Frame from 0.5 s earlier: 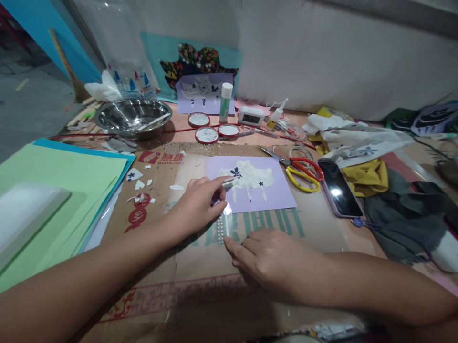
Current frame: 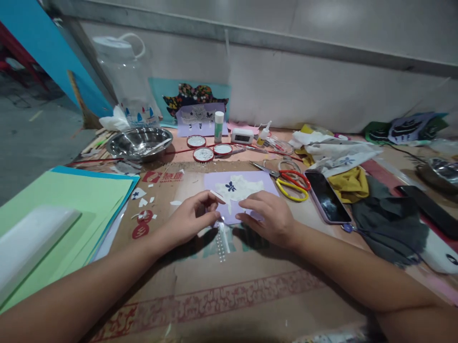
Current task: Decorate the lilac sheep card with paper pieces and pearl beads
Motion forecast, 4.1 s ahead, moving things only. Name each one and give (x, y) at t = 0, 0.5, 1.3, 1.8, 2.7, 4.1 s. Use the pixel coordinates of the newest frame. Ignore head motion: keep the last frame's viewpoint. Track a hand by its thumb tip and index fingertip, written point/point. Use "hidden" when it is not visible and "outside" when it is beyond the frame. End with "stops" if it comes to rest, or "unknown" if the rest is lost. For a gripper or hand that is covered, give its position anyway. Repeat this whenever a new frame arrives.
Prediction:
steel bowl: (139, 144) (139, 144) (133, 140) (170, 171) (171, 166) (152, 153)
thin white stick: (218, 197) (224, 211) hidden hidden (196, 190) (155, 176)
left hand: (222, 213)/(221, 208) (225, 222)/(227, 222) (136, 162)/(139, 165) (167, 196)/(167, 198) (192, 192)/(191, 181) (146, 174)/(163, 167)
right hand: (239, 215)/(238, 209) (245, 223)/(238, 222) (246, 210)/(244, 215) (246, 211)/(244, 216) (204, 203)/(204, 201) (283, 176)/(275, 175)

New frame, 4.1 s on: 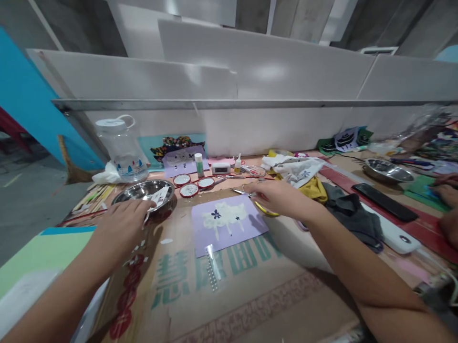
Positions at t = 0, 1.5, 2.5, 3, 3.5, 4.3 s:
steel bowl: (143, 198) (132, 193) stops
thin white stick: (146, 218) (117, 217) stops
left hand: (138, 218)/(153, 208) (159, 213)/(155, 205) (160, 214)/(160, 215) (172, 216)/(171, 220) (192, 234)/(191, 239) (196, 227)/(197, 226)
right hand: (254, 197)/(248, 196) (270, 200)/(267, 202) (267, 201)/(266, 199) (242, 205)/(236, 197) (222, 240)/(218, 243) (233, 278)/(231, 282)

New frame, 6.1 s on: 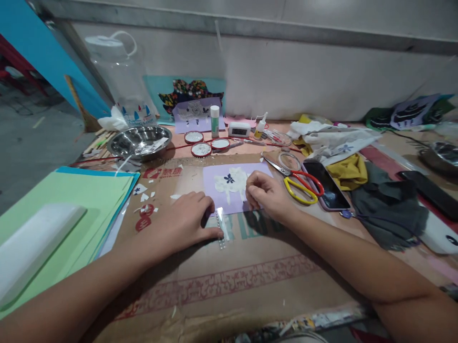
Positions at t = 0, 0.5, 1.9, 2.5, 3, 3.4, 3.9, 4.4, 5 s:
smartphone in lilac case: (326, 184) (326, 184) (326, 184) (323, 184) (323, 179) (343, 171) (306, 189) (313, 193) (313, 193)
left hand: (223, 230)/(211, 214) (227, 231)/(222, 197) (223, 222)/(230, 199) (221, 222)/(229, 202) (221, 222)/(229, 202) (222, 221)/(229, 202) (223, 222)/(230, 203) (216, 222)/(224, 200) (223, 219)/(227, 193)

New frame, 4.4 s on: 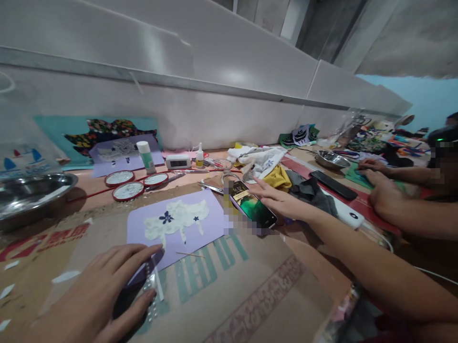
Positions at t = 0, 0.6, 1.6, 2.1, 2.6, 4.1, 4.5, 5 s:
smartphone in lilac case: (250, 206) (250, 206) (250, 206) (250, 206) (250, 206) (265, 195) (246, 203) (246, 203)
left hand: (148, 290)/(159, 250) (153, 282)/(156, 240) unknown
right hand: (260, 202)/(248, 197) (167, 286)/(166, 270) (193, 264)/(187, 259) (187, 271)/(183, 267) (192, 265)/(192, 266) (242, 184)/(249, 178) (183, 233)/(188, 229) (169, 315)/(177, 307)

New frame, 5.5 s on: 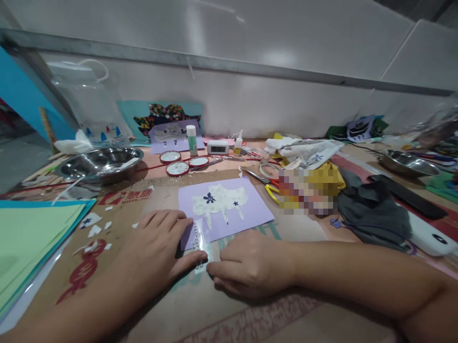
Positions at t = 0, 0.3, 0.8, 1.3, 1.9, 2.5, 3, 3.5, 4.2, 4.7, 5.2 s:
clear strip of pearl beads: (200, 246) (200, 244) (201, 244) (198, 249) (199, 245) (197, 246) (214, 239) (216, 236) stops
left hand: (203, 253)/(191, 224) (203, 251)/(196, 219) (203, 253)/(196, 224) (205, 254)/(198, 239) (205, 236)/(206, 227) (208, 234)/(202, 249) (224, 244)/(219, 245) (224, 258)/(223, 244) (222, 256)/(224, 245) (219, 232)/(216, 238) (220, 239)/(217, 247)
right hand: (216, 282)/(219, 276) (217, 279)/(215, 275) (217, 279)/(215, 275) (218, 279)/(218, 276) (226, 275)/(210, 273) (226, 223)/(216, 229) (224, 218)/(226, 224) (227, 215)/(230, 221) (225, 215)/(229, 221) (218, 230)/(220, 230) (217, 232)/(219, 234)

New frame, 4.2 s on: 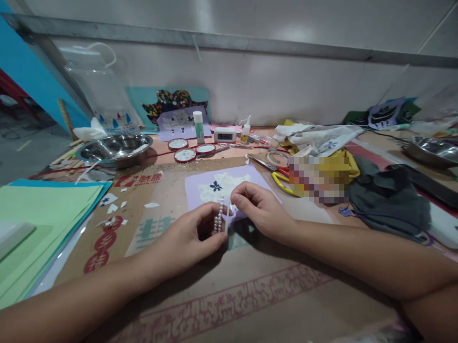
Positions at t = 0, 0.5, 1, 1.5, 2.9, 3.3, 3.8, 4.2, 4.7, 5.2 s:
clear strip of pearl beads: (220, 217) (217, 215) (218, 216) (213, 211) stops
left hand: (226, 235)/(228, 226) (224, 213)/(221, 219) (225, 219)/(222, 227) (220, 212)/(217, 220) (220, 214)/(221, 217) (223, 215)/(224, 221) (222, 211)/(221, 218) stops
right hand: (230, 197)/(234, 203) (222, 210)/(225, 212) (222, 213)/(224, 215) (238, 210)/(228, 202) (230, 210)/(222, 206) (226, 213)/(225, 213) (225, 213)/(226, 211) (230, 213)/(225, 217) (231, 209)/(224, 211) (231, 210)/(223, 212)

